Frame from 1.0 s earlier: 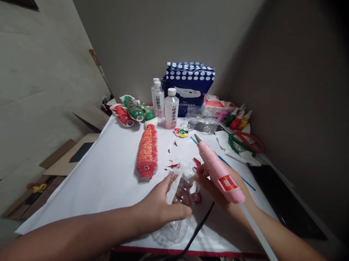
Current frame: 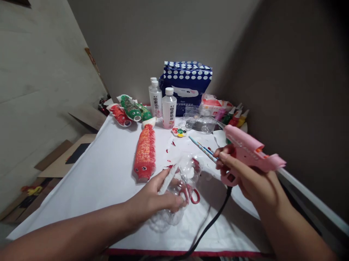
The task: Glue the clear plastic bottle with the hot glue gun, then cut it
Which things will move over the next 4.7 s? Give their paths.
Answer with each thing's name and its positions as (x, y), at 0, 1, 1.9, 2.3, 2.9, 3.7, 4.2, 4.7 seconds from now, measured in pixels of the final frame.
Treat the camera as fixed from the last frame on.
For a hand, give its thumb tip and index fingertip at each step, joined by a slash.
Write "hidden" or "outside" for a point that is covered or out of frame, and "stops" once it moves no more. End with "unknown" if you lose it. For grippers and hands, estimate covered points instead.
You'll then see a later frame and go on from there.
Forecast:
pink hot glue gun: (248, 154) (208, 154) (238, 159) (226, 170) (223, 176) (216, 182) (216, 183) (216, 185)
clear plastic bottle without label: (174, 192) (173, 186) (175, 197) (173, 214) (166, 216) (167, 217) (167, 213) (168, 213)
small white cutout piece: hidden hidden (202, 171) (191, 181) (190, 195) (183, 201) (183, 199) (182, 197)
left hand: (184, 199)/(182, 172) (167, 198)/(173, 173) (170, 200)/(183, 178) (182, 214)/(189, 179) (177, 186)/(181, 167) (182, 200)/(185, 171) (182, 203)/(182, 169) (180, 194)/(174, 163)
right hand: (219, 152)/(222, 156) (206, 164)/(207, 163) (208, 169)/(217, 170) (195, 180)/(200, 183) (196, 186)/(198, 197) (189, 194)/(192, 203) unknown

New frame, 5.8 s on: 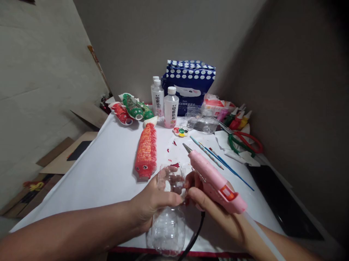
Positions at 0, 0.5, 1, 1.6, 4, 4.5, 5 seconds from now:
pink hot glue gun: (215, 181) (225, 177) (218, 174) (215, 181) hidden hidden (228, 204)
clear plastic bottle without label: (168, 211) (171, 209) (172, 211) (171, 213) (164, 203) (164, 204) (170, 220)
small white cutout piece: (184, 194) (188, 190) (187, 191) (184, 189) (175, 180) (174, 179) hidden
left hand: (183, 202)/(177, 169) (186, 194)/(177, 168) (187, 192)/(176, 165) (189, 197)/(182, 170) (177, 186)/(181, 164) (177, 187)/(178, 166) (187, 223)/(192, 190)
right hand: (186, 189)/(192, 194) (193, 186)/(197, 191) (189, 184)/(194, 191) (187, 185)/(192, 185) unknown

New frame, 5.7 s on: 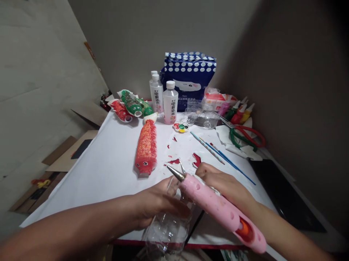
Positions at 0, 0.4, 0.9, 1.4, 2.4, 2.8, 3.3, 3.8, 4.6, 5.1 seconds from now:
pink hot glue gun: (219, 208) (228, 206) (239, 203) (227, 211) (237, 218) (229, 221) (223, 223) (218, 209) (211, 202) (214, 185)
clear plastic bottle without label: (170, 219) (171, 216) (170, 216) (171, 214) (171, 216) (173, 215) (172, 214) (170, 213) stops
left hand: (192, 220)/(196, 187) (190, 215)/(193, 182) (182, 181)/(193, 185) (189, 202)/(184, 167) (188, 205)/(177, 163) (191, 206)/(177, 164) (186, 202)/(184, 172) (189, 195)/(186, 178) (189, 197)/(186, 176) (185, 202)/(186, 178)

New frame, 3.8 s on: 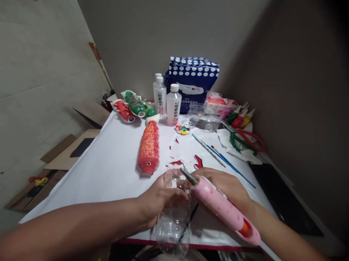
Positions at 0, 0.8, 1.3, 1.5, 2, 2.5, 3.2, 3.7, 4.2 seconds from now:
pink hot glue gun: (222, 207) (215, 201) (218, 185) (220, 180) (219, 171) (231, 165) (213, 174) (220, 174) (241, 156)
clear plastic bottle without label: (174, 212) (173, 211) (173, 211) (173, 212) (174, 212) (173, 211) (174, 214) (175, 215) (177, 185)
small white cutout piece: hidden hidden (186, 191) (186, 191) (187, 191) (187, 192) (188, 195) (191, 199) hidden
left hand: (193, 194)/(189, 178) (192, 197)/(189, 177) (189, 201)/(189, 178) (189, 200)/(189, 179) (191, 203)/(192, 179) (190, 204)/(191, 178) (195, 209)/(193, 182) (195, 215)/(198, 187) (177, 188)/(187, 167)
right hand: (207, 201)/(194, 198) (197, 194)/(196, 192) (192, 185)/(193, 185) (193, 185)/(191, 177) (194, 180)/(192, 169) (204, 167)/(207, 172) (189, 182)/(189, 170) (191, 188)/(192, 168) (215, 157)/(220, 157)

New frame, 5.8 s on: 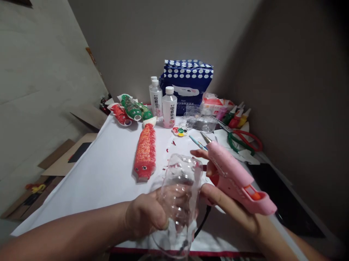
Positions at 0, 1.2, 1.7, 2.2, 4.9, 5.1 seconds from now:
pink hot glue gun: (236, 179) (226, 160) (242, 198) (226, 195) hidden (216, 207)
clear plastic bottle without label: (178, 205) (181, 186) (174, 176) (174, 170) (162, 165) (162, 164)
small white cutout piece: hidden (182, 195) (178, 182) (174, 179) (168, 175) (167, 174)
left hand: (160, 229)/(201, 196) (191, 209)/(193, 190) (182, 189)/(185, 176) (180, 184)/(183, 174) (165, 177)/(164, 157) (166, 176)/(163, 156)
right hand: (204, 188)/(207, 147) (201, 163)/(203, 152) (201, 185)/(212, 184) (194, 192)/(193, 177) unknown

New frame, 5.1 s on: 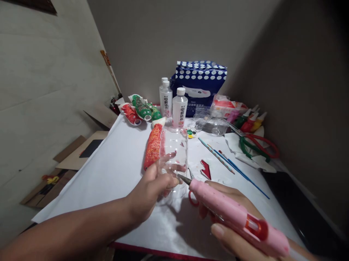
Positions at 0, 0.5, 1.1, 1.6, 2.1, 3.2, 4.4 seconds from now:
pink hot glue gun: (234, 215) (234, 213) (234, 212) (234, 213) (245, 197) (241, 216) (239, 213)
clear plastic bottle without label: (173, 165) (172, 164) (171, 161) (171, 162) (178, 170) (189, 177) (189, 178)
small white cutout piece: (179, 176) (178, 175) (178, 174) (177, 174) (185, 185) hidden hidden
left hand: (179, 177)/(174, 157) (178, 177)/(174, 155) (178, 176)/(174, 154) (177, 177)/(175, 155) (185, 187)/(182, 162) (206, 212)/(182, 163) (207, 213)/(175, 160)
right hand: (212, 227)/(198, 221) (214, 220)/(210, 226) (211, 218)/(211, 228) (216, 223)/(219, 234) (207, 204)/(210, 167) (202, 205)/(199, 184) (207, 201)/(204, 190)

